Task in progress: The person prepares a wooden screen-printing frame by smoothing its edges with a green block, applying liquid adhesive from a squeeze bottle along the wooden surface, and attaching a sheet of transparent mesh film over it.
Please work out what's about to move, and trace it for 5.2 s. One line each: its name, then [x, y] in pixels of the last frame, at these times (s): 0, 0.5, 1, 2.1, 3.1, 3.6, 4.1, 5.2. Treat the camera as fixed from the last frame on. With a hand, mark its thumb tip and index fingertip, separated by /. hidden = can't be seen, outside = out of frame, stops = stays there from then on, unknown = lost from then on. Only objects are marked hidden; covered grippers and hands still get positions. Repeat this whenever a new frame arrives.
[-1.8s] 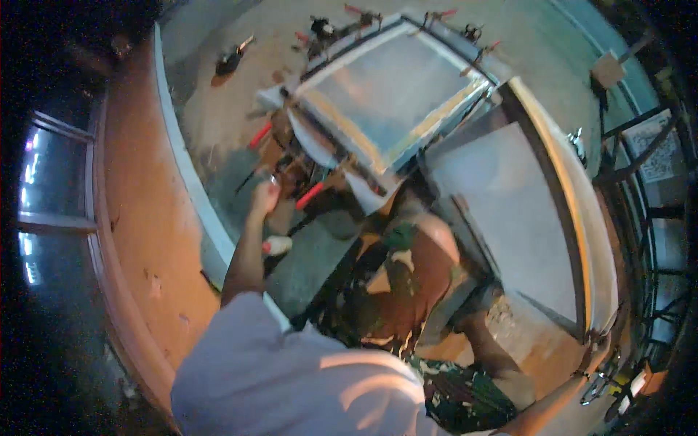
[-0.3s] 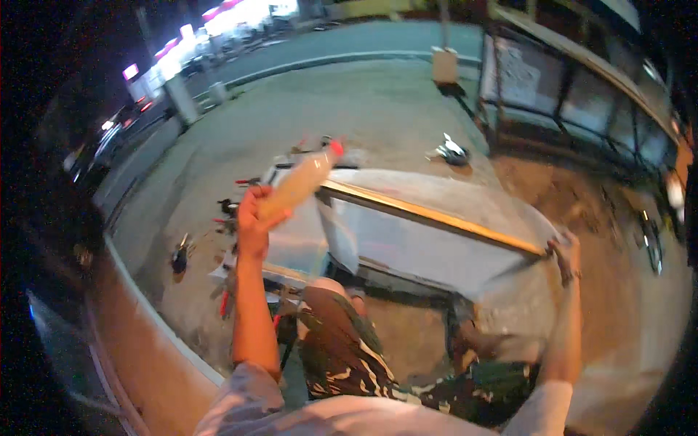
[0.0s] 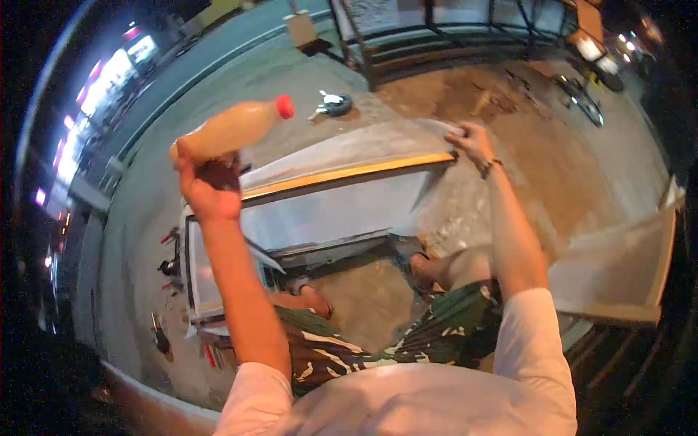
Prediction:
glue squeeze bottle with red cap: [232, 130] [435, 120] [439, 113] [446, 109] [372, 114] [307, 126] [233, 156] [149, 200]
wooden screen frame with mesh: [333, 207] [363, 201] [371, 202] [369, 204] [348, 205] [331, 214] [337, 214] [325, 214]
left hand: [198, 149]/[199, 136] [447, 119]/[413, 86] [447, 107]/[413, 79] [456, 105]/[425, 76] [385, 115]/[347, 80] [323, 126]/[285, 95] [255, 150]/[217, 127] [159, 185]/[132, 181]
right hand: [447, 136]/[457, 138] [442, 131]/[446, 137] [441, 126]/[441, 133] [443, 126]/[440, 133] [448, 129]/[449, 136] [450, 129]/[451, 136] [456, 128]/[456, 134] [462, 128]/[461, 132]

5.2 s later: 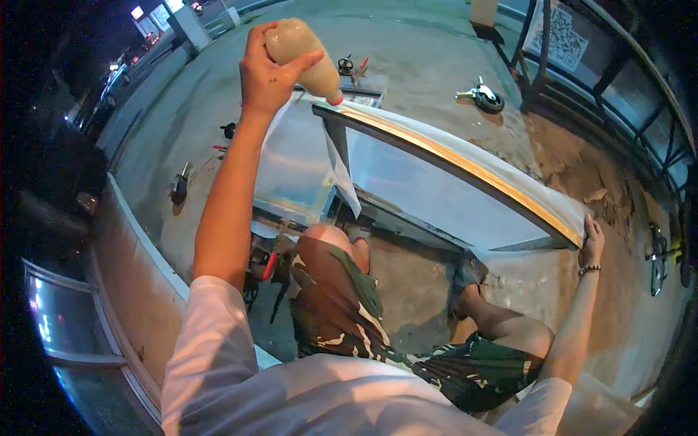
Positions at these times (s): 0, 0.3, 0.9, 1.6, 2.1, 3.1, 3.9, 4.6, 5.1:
glue squeeze bottle with red cap: [305, 60] [282, 63] [275, 96] [260, 317] [270, 318] [273, 307] [273, 307] hidden hidden
small green block: hidden hidden hidden hidden hidden [252, 167] [326, 115] [369, 130] [392, 141]
wooden screen frame with mesh: [431, 191] [434, 190] [437, 190] [460, 189] [465, 193] [447, 191] [436, 190] [438, 198] [438, 198]
left hand: [319, 52]/[284, 27] [297, 55]/[263, 33] [297, 113]/[274, 76] [275, 310]/[275, 308] [288, 313]/[287, 308] [253, 173]/[245, 165] [321, 113]/[310, 101] [378, 135]/[364, 124] [401, 144]/[387, 133]
right hand: [588, 217]/[584, 218] [588, 216]/[585, 219] [593, 218]/[588, 219] [609, 234]/[611, 215] [611, 224]/[609, 221] [600, 223]/[598, 231] [593, 220]/[590, 228] [589, 216]/[586, 223] [587, 217]/[583, 222]

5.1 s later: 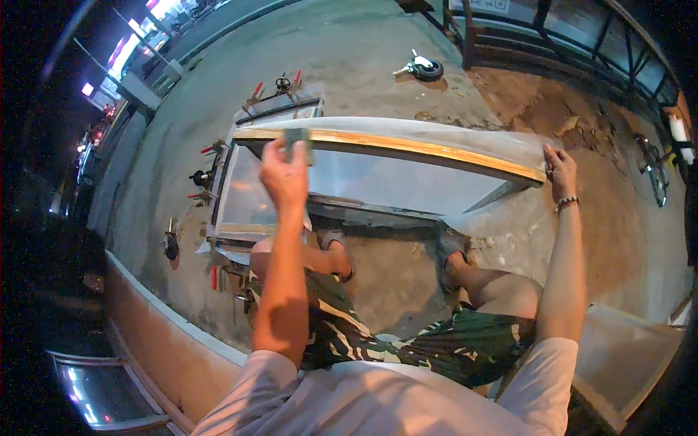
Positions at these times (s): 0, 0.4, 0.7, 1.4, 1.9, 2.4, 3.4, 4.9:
small green block: [298, 145] [382, 157] [502, 171] [536, 175] [536, 172] [479, 160] [264, 143] hidden
wooden screen frame with mesh: [382, 180] [403, 180] [400, 180] [419, 182] [416, 183] [407, 180] [381, 176] [402, 171]
left hand: [305, 145]/[292, 140] [393, 159]/[378, 149] [501, 175]/[489, 162] [536, 178]/[528, 164] [537, 180]/[529, 165] [485, 167]/[473, 155] [275, 143]/[262, 136] [233, 255]/[228, 256]
right hand: [546, 146]/[544, 154] [544, 144]/[541, 152] [537, 142]/[534, 148] [533, 141]/[531, 148] [532, 140]/[528, 147] [537, 144]/[534, 150] [548, 144]/[544, 150] [571, 152]/[569, 152]

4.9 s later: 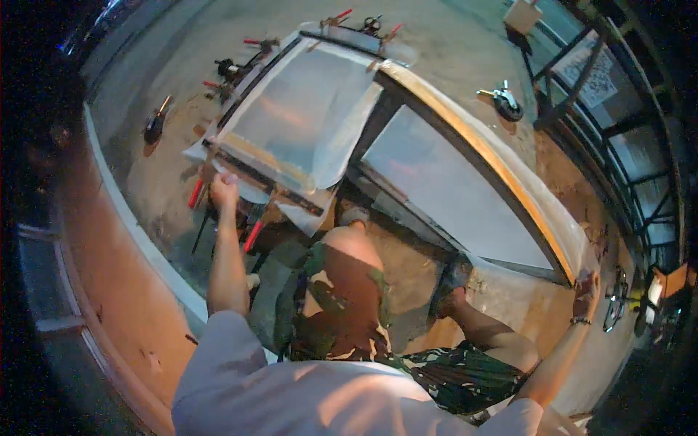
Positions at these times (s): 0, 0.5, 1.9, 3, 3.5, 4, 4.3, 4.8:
wooden screen frame with mesh: [458, 191] [457, 183] [517, 255] [538, 257] [539, 256] [529, 251] [523, 247] [505, 235]
left hand: [236, 176]/[229, 174] [429, 47]/[416, 58] [563, 292]/[554, 292] [567, 292]/[560, 294] [560, 290]/[554, 292] [555, 286]/[549, 283] [557, 285]/[551, 284] [545, 273]/[535, 274]
right hand: [593, 274]/[591, 273] [595, 277]/[593, 278] [565, 301]/[559, 301] [571, 291]/[564, 292] [569, 290]/[565, 294] [565, 289]/[559, 287] [560, 286]/[556, 286] [557, 286]/[554, 286]

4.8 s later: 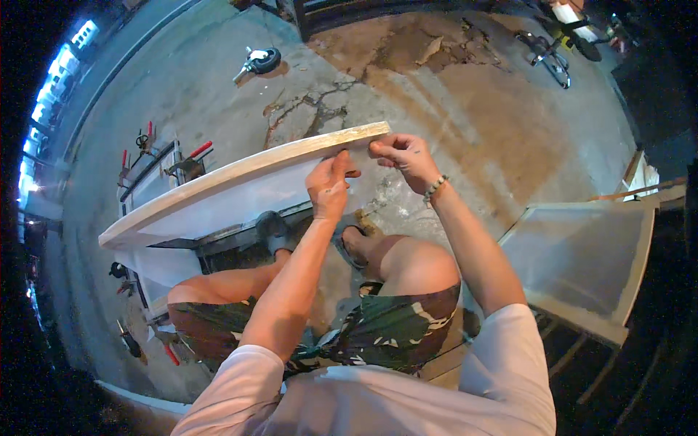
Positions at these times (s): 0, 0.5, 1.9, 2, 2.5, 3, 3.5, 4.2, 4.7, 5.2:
wooden screen frame with mesh: [249, 196] [240, 204] [242, 206] [242, 204] [237, 207] [233, 208] [228, 213] [221, 214] [230, 209] [215, 219]
left hand: [346, 154]/[350, 161] [350, 155]/[351, 164] [325, 161]/[332, 172] [317, 160]/[325, 170] [299, 161]/[308, 172] [286, 167]/[299, 178] [279, 170]/[282, 182] [239, 180]/[252, 191] [209, 192]/[220, 198] [190, 202]/[199, 206]
right hand: [379, 143]/[381, 146] [367, 140]/[359, 141] [343, 149]/[342, 152] [342, 148]/[344, 148] [329, 148]/[333, 153] [309, 153]/[313, 158] [295, 160]/[296, 165] [267, 169]/[272, 174] [248, 175]/[252, 176] [216, 192]/[222, 190]

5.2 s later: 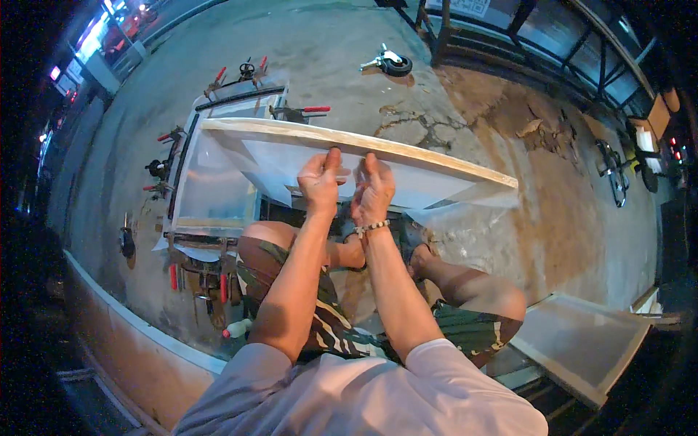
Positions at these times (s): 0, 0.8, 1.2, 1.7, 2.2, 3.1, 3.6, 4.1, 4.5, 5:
wooden screen frame with mesh: [351, 177] [345, 170] [334, 169] [329, 170] [321, 165] [309, 164] [302, 166] [302, 173] [301, 183] [305, 175]
left hand: [338, 149]/[338, 157] [300, 137]/[302, 148] [296, 147]/[298, 156] [281, 150]/[284, 159] [271, 144]/[273, 148] [244, 142]/[245, 144] [212, 144]/[214, 149] [219, 135]/[225, 135] [213, 181]/[216, 187] [232, 272]/[223, 273]
right hand: [369, 156]/[369, 157] [339, 149]/[340, 151] [338, 152]/[339, 155] [316, 151]/[321, 147] [312, 151]/[314, 151] [271, 150]/[273, 148] [265, 150]/[271, 145] [260, 143]/[261, 140] [248, 149]/[252, 144] [255, 158]/[257, 155]

